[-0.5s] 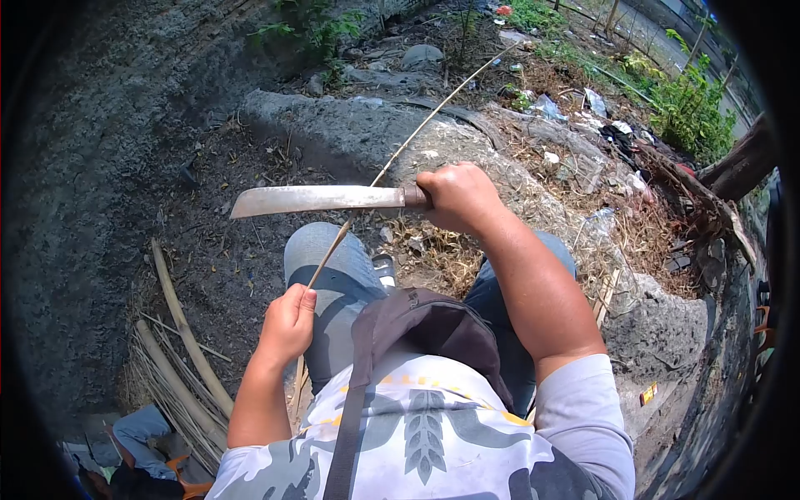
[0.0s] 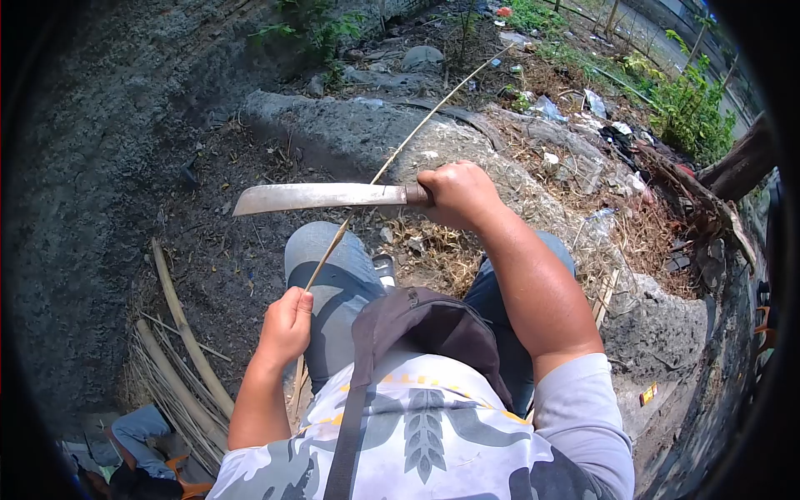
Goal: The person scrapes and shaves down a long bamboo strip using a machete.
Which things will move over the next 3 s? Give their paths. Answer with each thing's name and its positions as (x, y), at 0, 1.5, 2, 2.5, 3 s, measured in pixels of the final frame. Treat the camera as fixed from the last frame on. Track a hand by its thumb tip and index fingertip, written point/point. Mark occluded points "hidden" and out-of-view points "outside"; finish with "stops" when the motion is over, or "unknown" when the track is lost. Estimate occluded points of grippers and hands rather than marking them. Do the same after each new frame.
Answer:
steel machete with brown handle: (342, 195) (345, 183) (333, 195) (335, 207) (335, 225)
long thin bamboo strip: (398, 151) (386, 144) (374, 140) (388, 148) (393, 170)
left hand: (309, 293)/(306, 306) (301, 309)/(298, 326) (302, 291)/(301, 308) (304, 294)/(302, 311) (303, 305)/(299, 320)
right hand: (432, 205)/(430, 194) (444, 192)/(446, 182) (433, 196)/(433, 186) (430, 196)/(430, 186) (422, 213)/(425, 203)

